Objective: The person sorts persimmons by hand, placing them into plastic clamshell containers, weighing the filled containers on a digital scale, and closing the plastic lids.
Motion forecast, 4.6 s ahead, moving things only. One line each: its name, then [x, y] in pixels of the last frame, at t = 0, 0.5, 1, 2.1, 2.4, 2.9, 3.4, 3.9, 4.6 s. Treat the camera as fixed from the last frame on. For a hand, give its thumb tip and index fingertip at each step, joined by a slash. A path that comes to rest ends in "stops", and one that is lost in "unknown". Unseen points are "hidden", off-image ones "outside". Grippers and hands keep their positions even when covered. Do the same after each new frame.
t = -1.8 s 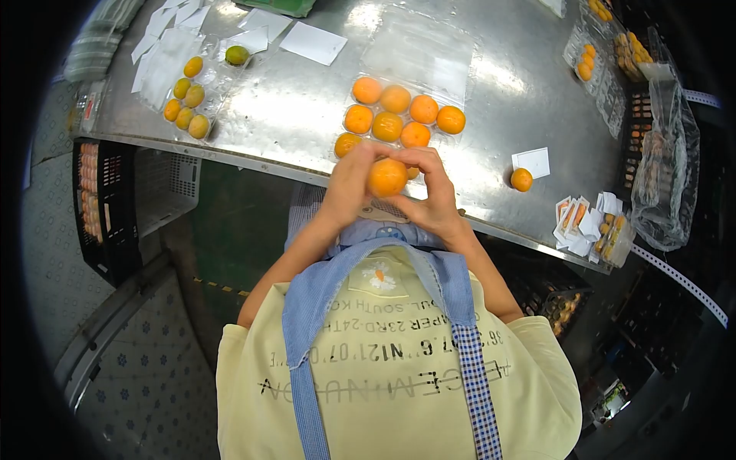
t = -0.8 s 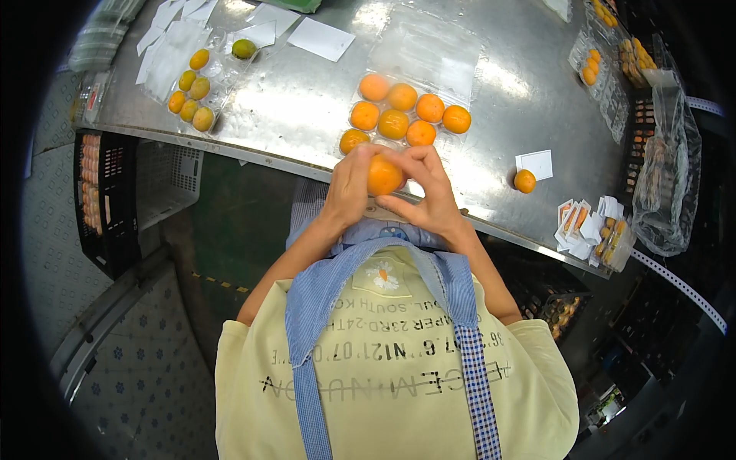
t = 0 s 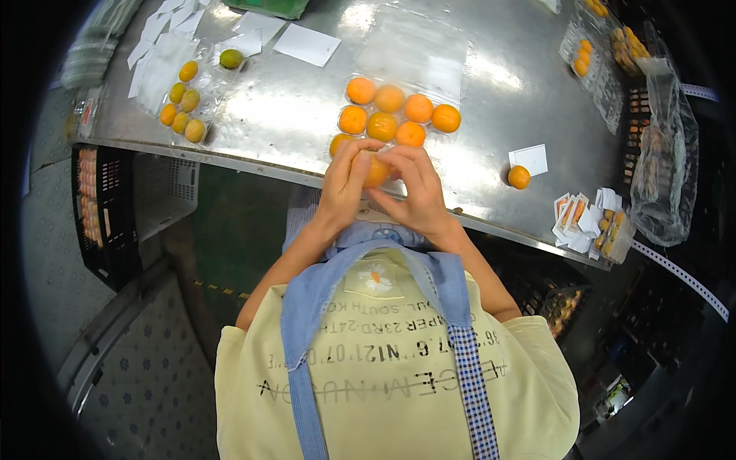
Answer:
orange persimmon: [375, 171] [380, 163] [373, 159] [380, 152] stops
orange persimmon: [519, 177] [519, 177] [519, 177] [519, 176] [517, 171] [487, 168] [440, 175] [438, 170] [447, 165]
left hand: [360, 152]/[376, 145] [339, 138]/[355, 137] [315, 144]/[322, 137] [319, 143]/[325, 136] [329, 140]/[334, 134] [333, 144]/[340, 137] [336, 142]/[341, 136] [325, 134]/[326, 124] [333, 121]/[334, 113]
right hand: [374, 188]/[384, 155] [373, 184]/[384, 146] [372, 173]/[377, 145] [509, 181]/[525, 162] [504, 181]/[522, 159] [489, 168]/[478, 156] [430, 186]/[446, 161] [441, 172]/[457, 151] [474, 162]/[480, 155]

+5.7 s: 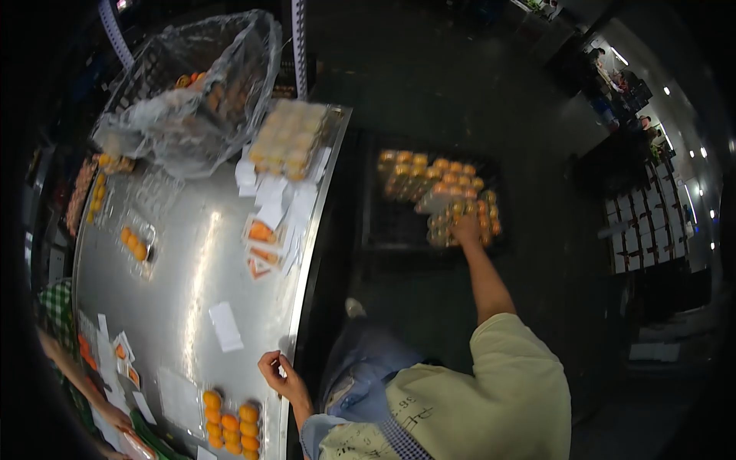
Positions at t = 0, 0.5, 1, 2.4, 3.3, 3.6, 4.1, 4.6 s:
clear plastic clamshell of persimmons: [451, 227] [452, 215] [448, 203] [245, 326] [242, 318] [239, 322] [236, 324] [231, 320]
left hand: [280, 357]/[278, 354] [280, 335]/[280, 334] [264, 360]/[258, 356] [232, 358]/[230, 354] [218, 332]/[206, 327] [229, 348]/[226, 347] [254, 356]/[259, 352] [241, 369]/[243, 366]
right hand: [448, 227]/[462, 217] [456, 222]/[474, 206] [468, 216]/[478, 187] [251, 301]/[248, 285] [258, 298]/[267, 285] [233, 296]/[237, 279] [199, 321]/[194, 311] [229, 372]/[215, 374]

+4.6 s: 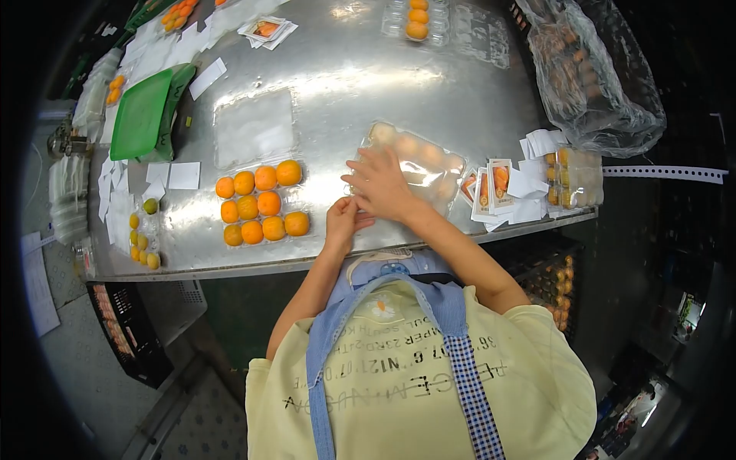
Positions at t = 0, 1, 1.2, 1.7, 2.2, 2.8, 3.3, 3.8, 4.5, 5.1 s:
clear plastic clamshell of persimmons: [408, 170] [397, 185] [395, 180] [402, 176] [397, 183] stops
yellow persimmon: hidden hidden [406, 192] [406, 192] [406, 192] [410, 195] [355, 235] [339, 239] [342, 240] [314, 290]
large yellow persimmon: hidden hidden [349, 169] [349, 169] [349, 169] [349, 169] [349, 169] [318, 187] [322, 224] [267, 290]
left hand: [357, 199]/[361, 199] [353, 197]/[355, 200] [353, 196]/[355, 200] [351, 200]/[351, 204] [351, 224]/[352, 230] [358, 219]/[352, 222] [367, 203]/[379, 199] [353, 203]/[356, 191] [332, 198]/[356, 192] [279, 264]/[310, 243]
right hand: [359, 194]/[347, 177] [375, 175]/[361, 156] [389, 157]/[369, 139] [418, 101]/[410, 82] [423, 175]/[425, 158] [412, 199]/[415, 176] [371, 202]/[371, 172] [358, 173]/[358, 146] [403, 166]/[380, 157] [389, 162]/[382, 141]

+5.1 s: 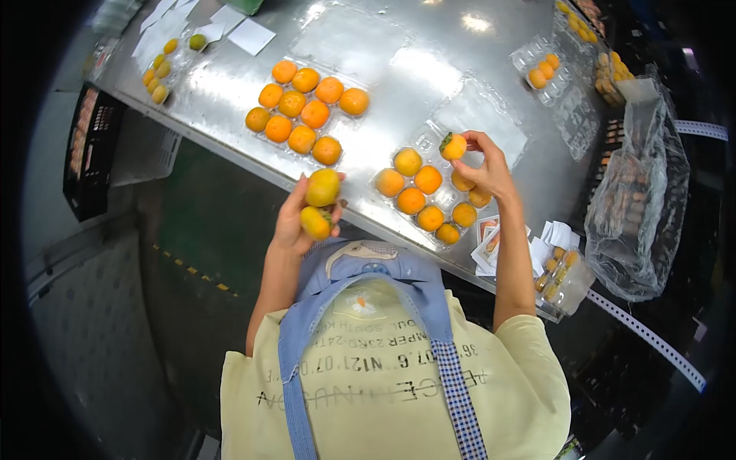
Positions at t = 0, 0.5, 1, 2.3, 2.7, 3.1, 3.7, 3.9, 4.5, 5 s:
yellow persimmon: [316, 223] [195, 142] [150, 137] [172, 47] stops
large yellow persimmon: [323, 187] [149, 101] [113, 105] [129, 72] [139, 65] [145, 64] [182, 37] [185, 37] [192, 36] [192, 36]
yellow-orange persimmon: [453, 146] [251, 72] [176, 59] [185, 61] stops
pale yellow persimmon: [171, 46] [171, 46] [171, 46] [175, 30] [164, 31] [164, 31] [164, 31] [164, 31] [172, 31] [162, 51]
left hand: [300, 174]/[343, 176] [187, 113]/[203, 104] [137, 111]/[148, 106] [136, 76]/[146, 68] [140, 67]/[150, 64] [148, 65]/[155, 65] [142, 98]/[140, 98] [146, 98]/[142, 96] stops
right hand: [457, 160]/[463, 139] [239, 79]/[254, 58] [169, 66]/[176, 51] [176, 34]/[178, 21] [149, 51]/[152, 38] [147, 68]/[144, 55] [184, 36]/[178, 30] [185, 37]/[180, 31] [177, 34]/[177, 24] [164, 58]/[163, 44]

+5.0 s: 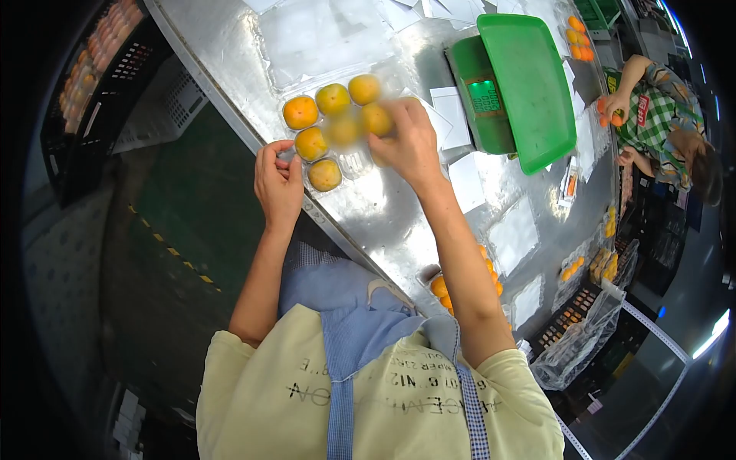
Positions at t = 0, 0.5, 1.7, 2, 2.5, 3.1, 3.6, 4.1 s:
greenish-yellow persimmon: hidden hidden [480, 347] [481, 349] [486, 352] [468, 330] [462, 329] [461, 309]
yellow persimmon: hidden hidden [491, 321] [491, 321] [491, 321] [491, 321] [495, 322] [479, 298]
left hand: [297, 159]/[291, 146] [295, 158]/[290, 144] [284, 148]/[272, 129] [304, 189]/[298, 171] [440, 269]/[446, 249] [479, 344]/[484, 327] [480, 334]/[479, 326] [469, 331]/[480, 301]
right hand: [373, 134]/[384, 106] [384, 132]/[388, 125] [488, 349]/[491, 348] [480, 355]/[488, 352] [491, 361]/[489, 353] [494, 334]/[505, 329] [505, 333]/[506, 325] [492, 318]/[498, 297]

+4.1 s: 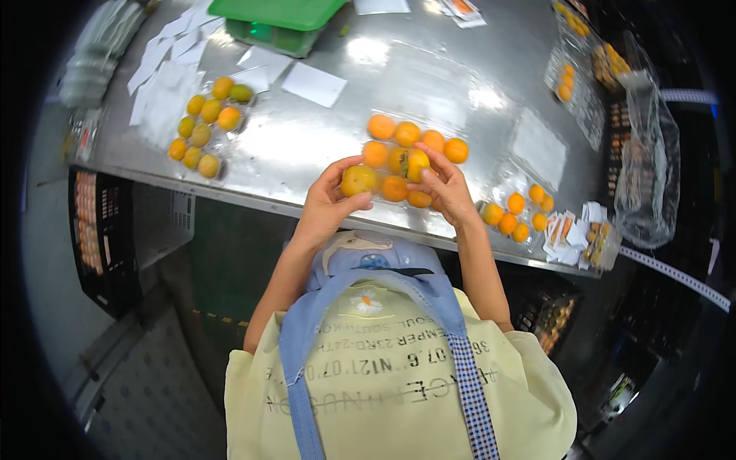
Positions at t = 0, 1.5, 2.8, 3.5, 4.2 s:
greenish-yellow persimmon: [359, 182] [197, 178] [286, 128] [280, 126] [200, 79]
yellow persimmon: [415, 164] [217, 144] stops
left hand: [369, 196]/[361, 156] [195, 184]/[185, 171] [150, 140]/[148, 140] [146, 150]/[147, 146] [149, 148]/[150, 145]
right hand: [422, 170]/[418, 143] [213, 151]/[199, 132] [279, 120]/[282, 130] [270, 138]/[271, 111] [193, 88]/[197, 65]

